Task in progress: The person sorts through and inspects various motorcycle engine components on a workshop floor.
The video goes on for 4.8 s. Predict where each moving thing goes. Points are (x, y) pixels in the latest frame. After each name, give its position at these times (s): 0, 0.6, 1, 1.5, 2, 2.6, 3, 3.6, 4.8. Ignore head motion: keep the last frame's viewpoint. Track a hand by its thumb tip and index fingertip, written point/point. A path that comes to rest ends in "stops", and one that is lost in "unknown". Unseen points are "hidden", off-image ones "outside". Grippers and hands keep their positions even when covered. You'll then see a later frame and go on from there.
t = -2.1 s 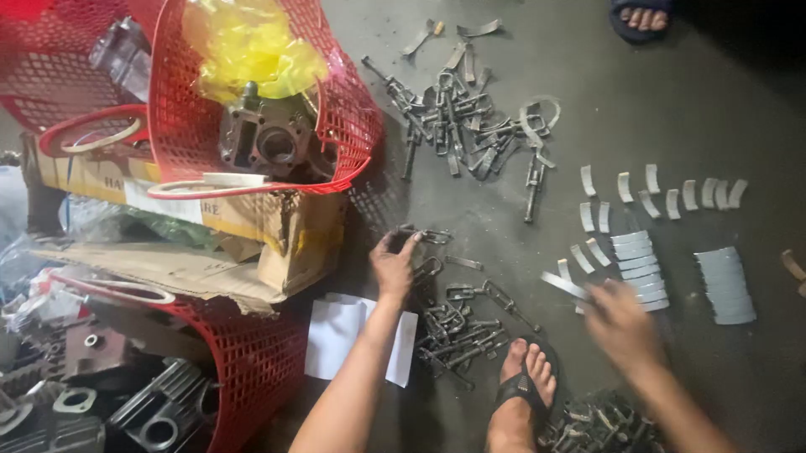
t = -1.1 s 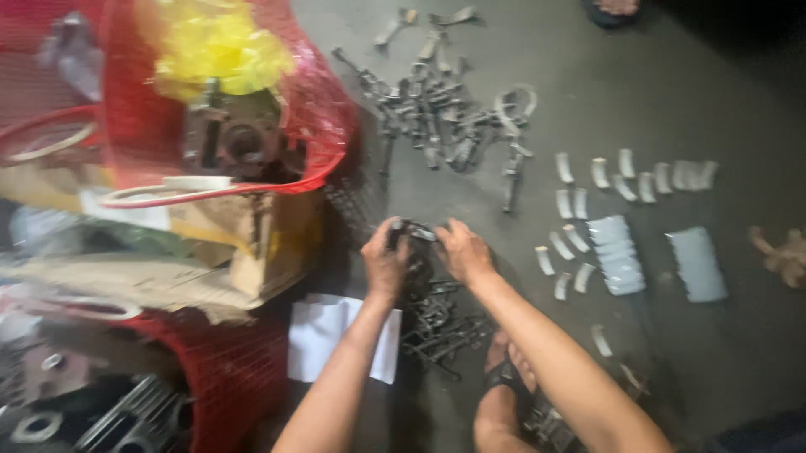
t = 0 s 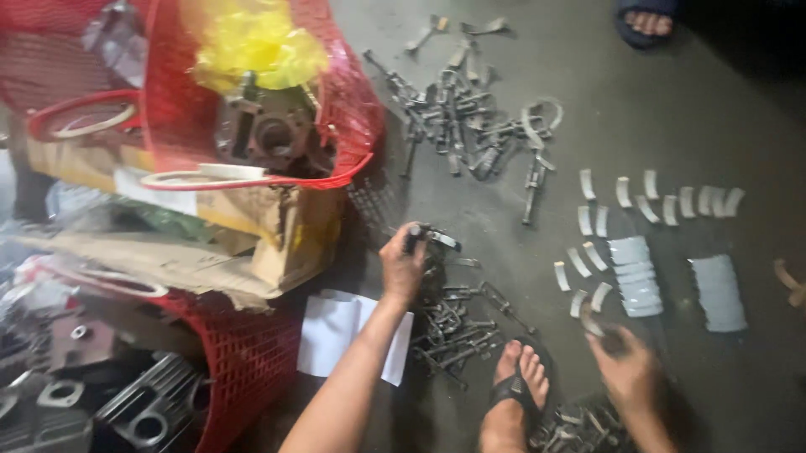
metal clutch shoe with screw clamp: (422, 237) (424, 242) (425, 242) (424, 242) (425, 242) (425, 240) (427, 238) (432, 241) (451, 262)
curved tan friction lining: (589, 321) (442, 253) (446, 245) (444, 246) (439, 243) (439, 244) hidden hidden hidden
dark metal socket tool: (612, 342) hidden hidden hidden (481, 246) (485, 252) (471, 255) (455, 254) (491, 293)
left hand: (424, 237)/(416, 224) (424, 239)/(419, 229) (423, 240)/(422, 230) (424, 240)/(420, 229) (426, 241)/(422, 231) (425, 241)/(422, 230) (427, 239)/(423, 229) (428, 246)/(429, 225) (454, 266)/(439, 244)
right hand: (586, 336)/(602, 330) (454, 252)/(451, 257) (460, 243)/(451, 250) (460, 242)/(452, 254) (470, 248)/(480, 242) (474, 252)/(482, 248) (465, 252)/(471, 243) (446, 250)/(448, 225) (470, 288)/(476, 274)

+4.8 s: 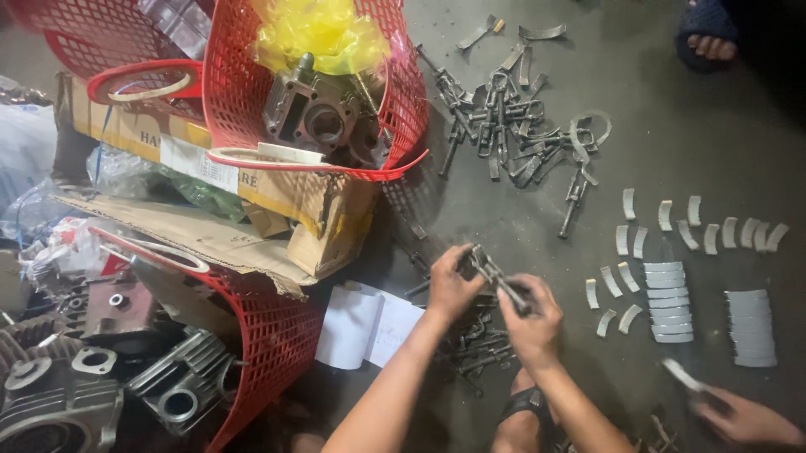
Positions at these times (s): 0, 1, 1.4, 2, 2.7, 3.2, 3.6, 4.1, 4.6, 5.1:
metal clutch shoe with screw clamp: (482, 266) (477, 325) (474, 328) (473, 321) (472, 318) (469, 317) (472, 317) (477, 317) stops
dark metal socket tool: (524, 302) hidden hidden hidden hidden hidden (524, 364) (516, 379) stops
left hand: (484, 270)/(470, 247) (478, 340)/(473, 302) (477, 341)/(472, 304) (472, 332)/(465, 293) (469, 333)/(466, 290) (471, 334)/(464, 290) (468, 335)/(470, 291) (472, 339)/(480, 291) stops
right hand: (501, 294)/(510, 281) (491, 323)/(494, 319) (491, 324)/(494, 322) (506, 359)/(509, 352) (505, 352)/(506, 341) (508, 358)/(510, 352) (507, 350)/(503, 357) (514, 354)/(504, 359) (518, 355)/(509, 365) (524, 355)/(513, 371)

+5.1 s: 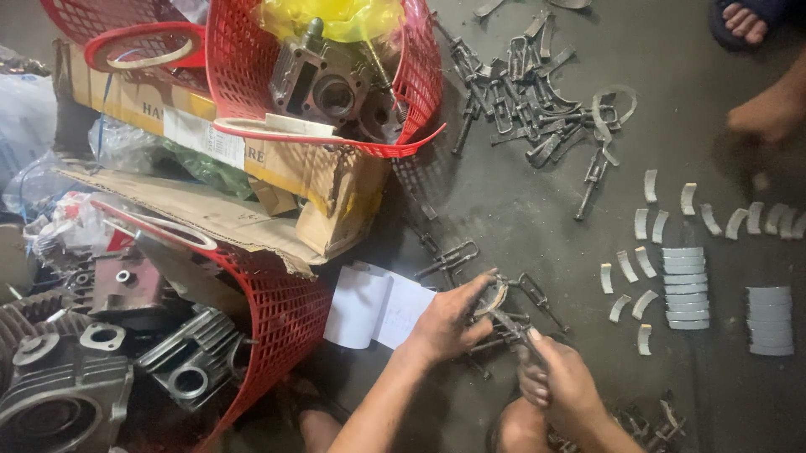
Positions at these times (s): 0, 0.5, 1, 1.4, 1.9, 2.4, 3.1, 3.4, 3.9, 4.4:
dark metal socket tool: (531, 364) (543, 353) (534, 357) (532, 356) (536, 348) (525, 353) (528, 357) (533, 353) (534, 356) (525, 356)
right hand: (535, 339)/(522, 354) (532, 345)/(537, 333) (524, 350)/(529, 343) (518, 347)/(520, 331) (518, 338)/(524, 326) (519, 336)/(518, 334) (523, 338)/(520, 337) (527, 337)/(525, 331) (533, 333)/(528, 355) (529, 338)/(522, 355)

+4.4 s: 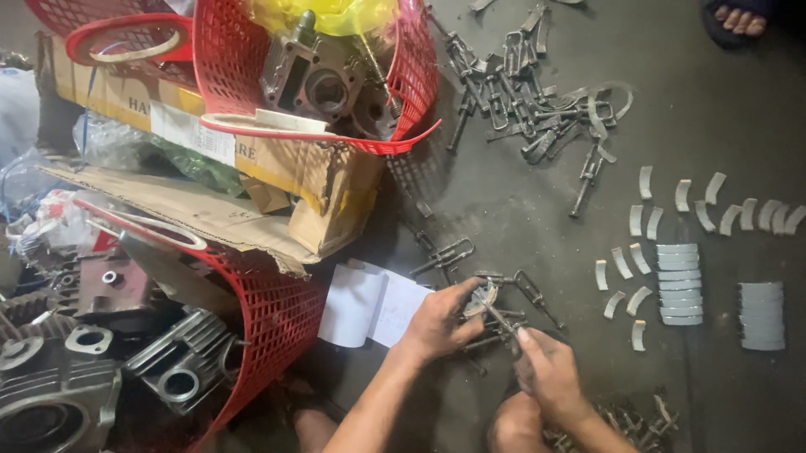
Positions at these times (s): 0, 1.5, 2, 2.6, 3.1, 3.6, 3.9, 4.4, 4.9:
metal clutch shoe with screw clamp: (480, 301) (466, 313) (457, 289) (472, 308) (473, 305) (515, 322) (535, 362) (528, 384) (524, 336)
dark metal socket tool: (520, 352) (532, 345) (552, 275) (529, 333) (533, 324) hidden hidden hidden hidden
left hand: (478, 323)/(478, 280) (485, 320)/(485, 287) (456, 293)/(458, 262) (479, 324)/(490, 306) (488, 318)/(490, 300) (505, 305)/(518, 283) (527, 353)/(549, 337) (527, 395)/(549, 380) (504, 320)/(537, 303)
right hand: (524, 334)/(518, 351) (541, 328)/(517, 328) (555, 280)/(546, 269) (506, 331)/(528, 310) (518, 303)/(538, 311) (556, 313)/(539, 326) (543, 336)/(536, 376) (506, 438)/(499, 445) (529, 340)/(509, 346)

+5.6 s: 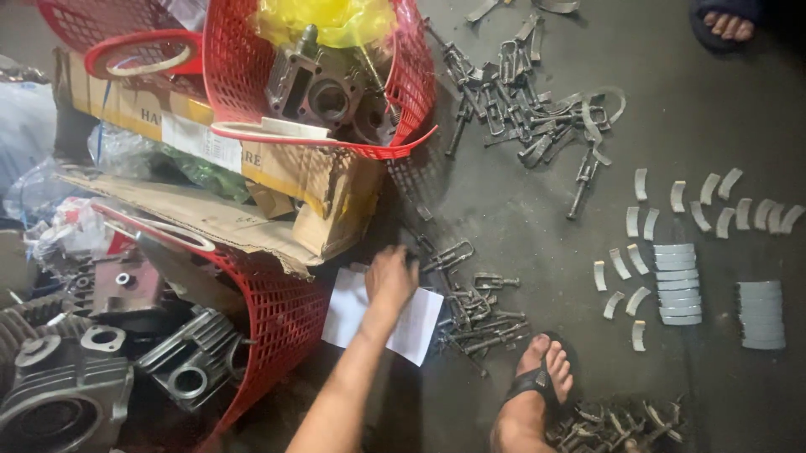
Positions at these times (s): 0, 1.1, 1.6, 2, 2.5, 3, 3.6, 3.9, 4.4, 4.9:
dark metal socket tool: hidden (712, 345) (721, 337) (697, 362) (542, 255) (531, 247) (602, 312) (648, 366) (623, 348) hidden
metal clutch shoe with screw clamp: hidden (463, 245) (461, 245) (458, 239) (479, 216) (489, 217) (495, 222) stops
curved silver metal strip: (681, 320) (681, 320) (679, 324) (668, 328) (520, 236) (511, 232) (517, 233) (516, 232) (517, 233) hidden
curved tan friction lining: (639, 335) (639, 335) (639, 335) (639, 335) (639, 335) (639, 335) (639, 335) (639, 335) (601, 314) (517, 243)
left hand: (413, 260)/(407, 247) (466, 248)/(459, 240) (466, 246)/(457, 239) (460, 240)/(451, 233) (483, 215)/(473, 208) (492, 220)/(484, 208) stops
right hand: (540, 340)/(548, 349) (692, 339)/(709, 328) (697, 333)/(716, 324) (680, 355)/(695, 344) (531, 252)/(541, 240) (521, 247)/(529, 233) (588, 298)/(603, 295) (629, 355)/(650, 359) (604, 334)/(611, 332) (533, 251)/(519, 255)

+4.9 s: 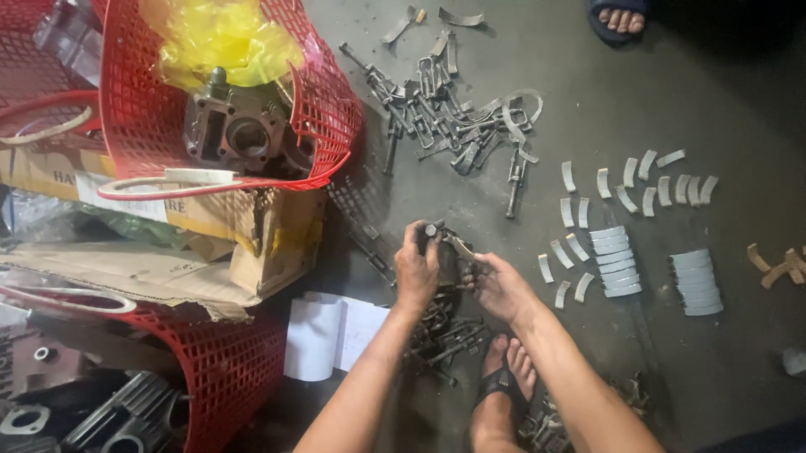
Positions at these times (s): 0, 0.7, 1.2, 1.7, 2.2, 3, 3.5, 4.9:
metal clutch shoe with screw clamp: (436, 233) (442, 233) (445, 231) (449, 233) (447, 230) (448, 228) (451, 225) (443, 230)
left hand: (437, 235)/(425, 223) (442, 234)/(433, 221) (437, 233)/(432, 217) (443, 236)/(438, 217) (441, 230)/(438, 217) (445, 230)/(437, 217) (451, 224)/(444, 212) (460, 243)/(419, 215)
right hand: (480, 254)/(468, 260) (467, 236)/(458, 246) (420, 291)/(417, 271) (421, 241)/(409, 234) (472, 268)/(476, 256) (469, 249)/(472, 228) (464, 247)/(467, 229) (464, 245)/(470, 233)

